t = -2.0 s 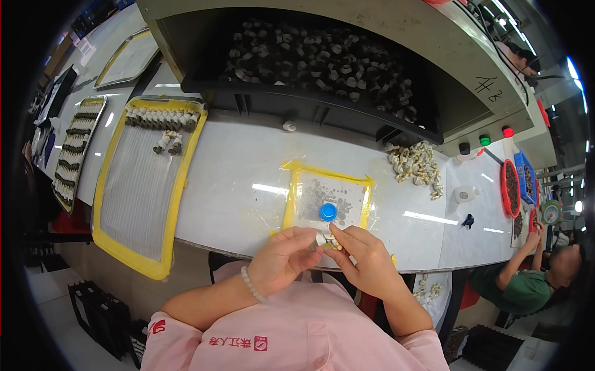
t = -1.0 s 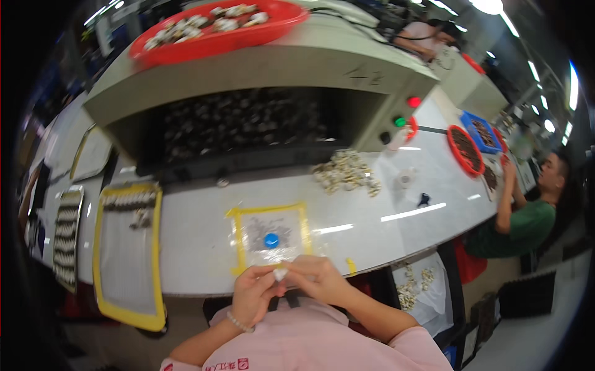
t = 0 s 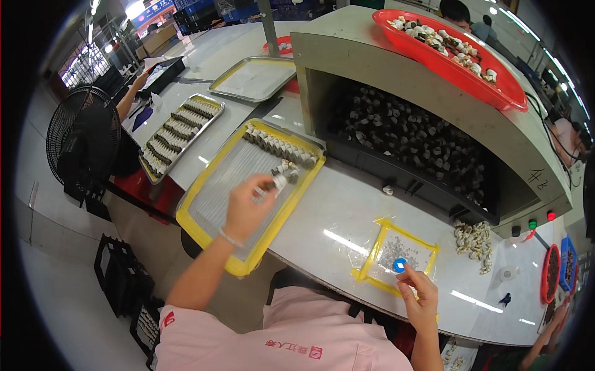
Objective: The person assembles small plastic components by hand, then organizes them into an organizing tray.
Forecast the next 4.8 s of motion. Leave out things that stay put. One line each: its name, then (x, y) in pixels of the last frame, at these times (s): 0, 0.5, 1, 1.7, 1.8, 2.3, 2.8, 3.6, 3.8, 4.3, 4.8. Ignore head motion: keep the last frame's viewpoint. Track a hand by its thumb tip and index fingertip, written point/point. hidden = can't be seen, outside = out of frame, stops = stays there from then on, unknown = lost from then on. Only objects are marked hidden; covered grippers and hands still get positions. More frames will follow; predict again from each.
white and olive plastic figurine: (277, 183) (276, 166) stops
white and olive figurine legs: (388, 190) (388, 190) (382, 188) (363, 260) (369, 264) (370, 264) (383, 271) (386, 279) (385, 279) (287, 192) (261, 167)
white figurine upper body: hidden hidden (471, 251) (451, 264) (453, 263) (404, 269) (403, 268) (394, 280) (391, 280) (294, 188) (266, 163)
left hand: (278, 195)/(276, 183) (278, 178)/(276, 168) (375, 194)/(381, 185) (361, 266)/(360, 255) (364, 269)/(366, 258) (366, 264)/(373, 259) (374, 273)/(380, 263) (378, 280)/(384, 273) (376, 278)/(382, 272) (285, 203)/(283, 192) (265, 171)/(262, 160)
right hand: (399, 287)/(404, 266) (441, 287)/(448, 270) (464, 258)/(470, 251) (448, 270)/(456, 260) (449, 270)/(456, 261) (405, 276)/(407, 265) (403, 276)/(405, 266) (391, 287)/(394, 277) (389, 288)/(391, 278) (412, 287)/(418, 270) (420, 286)/(423, 272)

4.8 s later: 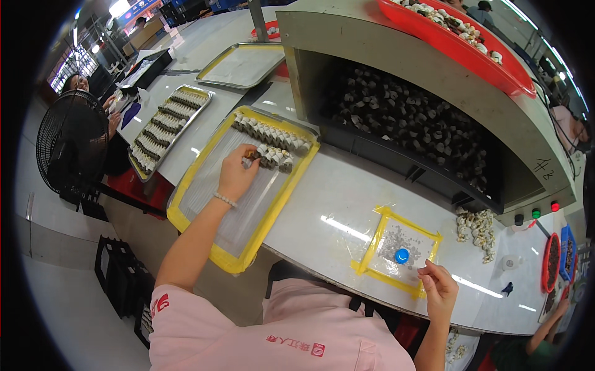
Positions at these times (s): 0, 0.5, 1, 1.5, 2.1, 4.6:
white and olive figurine legs: (252, 156) (261, 158) hidden hidden hidden (269, 158)
white figurine upper body: (258, 151) (268, 150) hidden hidden hidden (272, 151)
left hand: (256, 160)/(254, 149) (259, 168)/(260, 156) (365, 142)/(367, 116) (446, 159)/(453, 133) (413, 136)/(419, 129) (335, 258)/(344, 239)
right hand: (423, 277)/(426, 263) (420, 276)/(422, 262) (445, 296)/(451, 287) (444, 296)/(449, 290) (439, 296)/(444, 291) (425, 278)/(428, 265)

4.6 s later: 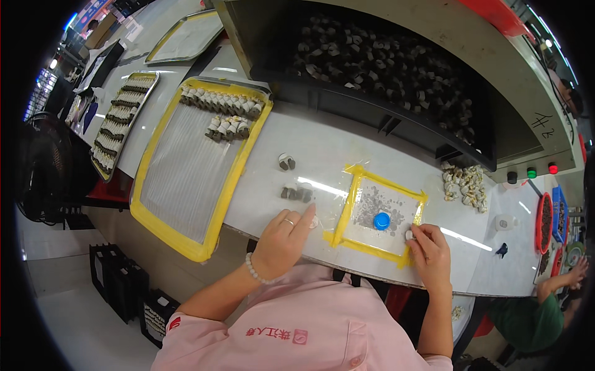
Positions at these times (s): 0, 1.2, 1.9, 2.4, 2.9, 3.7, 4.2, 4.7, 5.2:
white and olive figurine legs: (312, 222) (343, 240) (360, 243) (359, 245) (208, 159) (203, 128) stops
white figurine upper body: (410, 235) (387, 222) (370, 243) (369, 246) (218, 150) (207, 120) stops
white and olive figurine legs: (305, 193) (305, 193) (305, 193) (305, 193) (305, 193) (305, 193) (324, 214) (345, 231) (356, 229)
white figurine upper body: hidden hidden hidden hidden (458, 194) (430, 212) (415, 222) (402, 224) (396, 225)
left hand: (306, 229)/(312, 208) (339, 250)/(342, 232) (348, 247)/(355, 235) (348, 248)/(354, 239) (216, 169)/(206, 158) (293, 212)/(291, 187) (321, 218)/(326, 207) (336, 219)/(345, 224) (346, 231)/(352, 219)
right hand: (411, 243)/(414, 229) (388, 232)/(388, 219) (371, 251)/(371, 236) (368, 255)/(367, 239) (452, 201)/(457, 193) (434, 220)/(435, 208) (418, 232)/(420, 224) (406, 233)/(409, 223) (397, 233)/(401, 220)

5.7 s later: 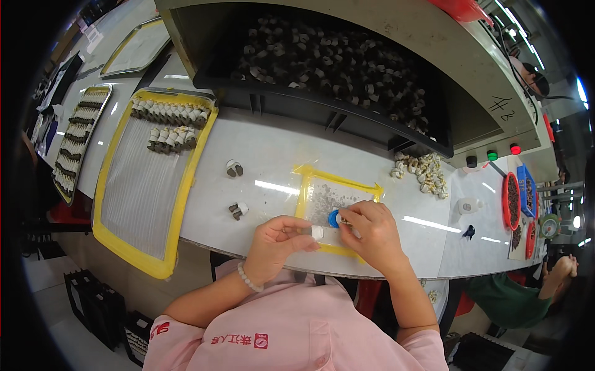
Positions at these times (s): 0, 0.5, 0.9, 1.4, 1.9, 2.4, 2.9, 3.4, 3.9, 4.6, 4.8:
white and olive figurine legs: (316, 233) (318, 236) (318, 241) (316, 242) (128, 149) (147, 143) stops
white figurine upper body: (341, 219) (335, 236) (326, 239) (327, 242) (135, 138) (150, 132) stops
white and olive figurine legs: (238, 211) (238, 211) (238, 211) (238, 211) (238, 211) (238, 211) (240, 212) (304, 231) (323, 240) (309, 273) (285, 288)
white figurine upper body: hidden hidden hidden hidden (395, 177) (385, 205) (350, 220) (339, 219) (342, 239) (324, 268) (301, 280)
left hand: (306, 238)/(309, 225) (306, 239)/(311, 227) (307, 243)/(312, 233) (305, 249)/(306, 235) (134, 151)/(127, 143) (156, 158)/(149, 143) (244, 221)/(243, 207) (298, 244)/(299, 223) (311, 247)/(318, 230) (304, 284)/(312, 265) (281, 293)/(286, 275)
right hand: (348, 226)/(345, 217) (339, 242)/(337, 227) (331, 248)/(327, 233) (347, 235)/(344, 222) (398, 184)/(398, 175) (390, 215)/(390, 205) (355, 228)/(354, 216) (345, 228)/(340, 218) (343, 248)/(343, 230) (323, 281)/(322, 266) (302, 288)/(299, 273)

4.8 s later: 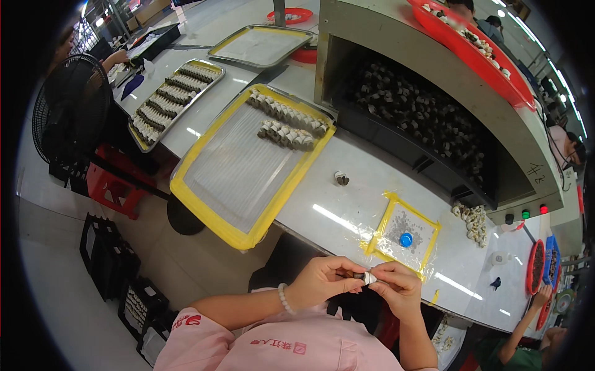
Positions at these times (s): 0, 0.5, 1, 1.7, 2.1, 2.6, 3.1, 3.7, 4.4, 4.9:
white and olive figurine legs: (363, 277) (239, 122) (234, 134) hidden hidden hidden hidden hidden hidden hidden
white figurine upper body: (372, 277) (247, 118) (243, 129) hidden hidden hidden hidden hidden hidden hidden
left hand: (356, 283)/(364, 269) (244, 128)/(242, 120) (241, 144)/(241, 120) (390, 347)/(398, 341) (361, 353)/(363, 358) outside outside outside outside outside
right hand: (370, 285)/(373, 271) (408, 294)/(413, 281) (451, 269)/(453, 263) (487, 242)/(483, 240) (363, 344)/(359, 341) outside outside outside outside outside

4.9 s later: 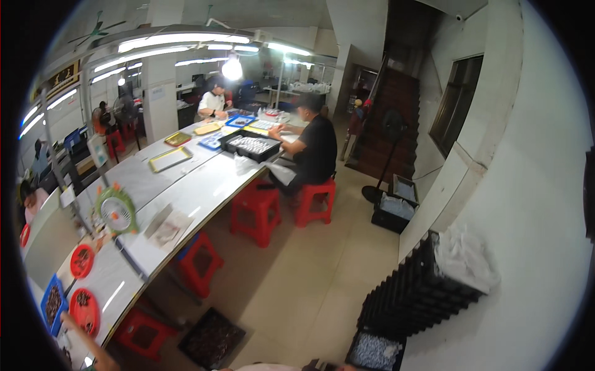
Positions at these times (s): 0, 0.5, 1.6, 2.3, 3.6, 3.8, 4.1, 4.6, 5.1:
left hand: (265, 366)/(262, 360) (313, 268)/(305, 275) (354, 163)/(351, 168) (339, 123)/(337, 124) (297, 104)/(294, 106) (288, 100)/(285, 100) (280, 89)/(279, 89) (263, 90)/(262, 90) (260, 81)/(260, 81)
right hand: (332, 368)/(333, 367) (371, 247)/(368, 249) (367, 147)/(366, 149) (341, 132)/(341, 134) (303, 105)/(302, 106) (295, 103)/(295, 105) (290, 102)/(290, 104) (274, 87)/(274, 87) (277, 84)/(278, 84)

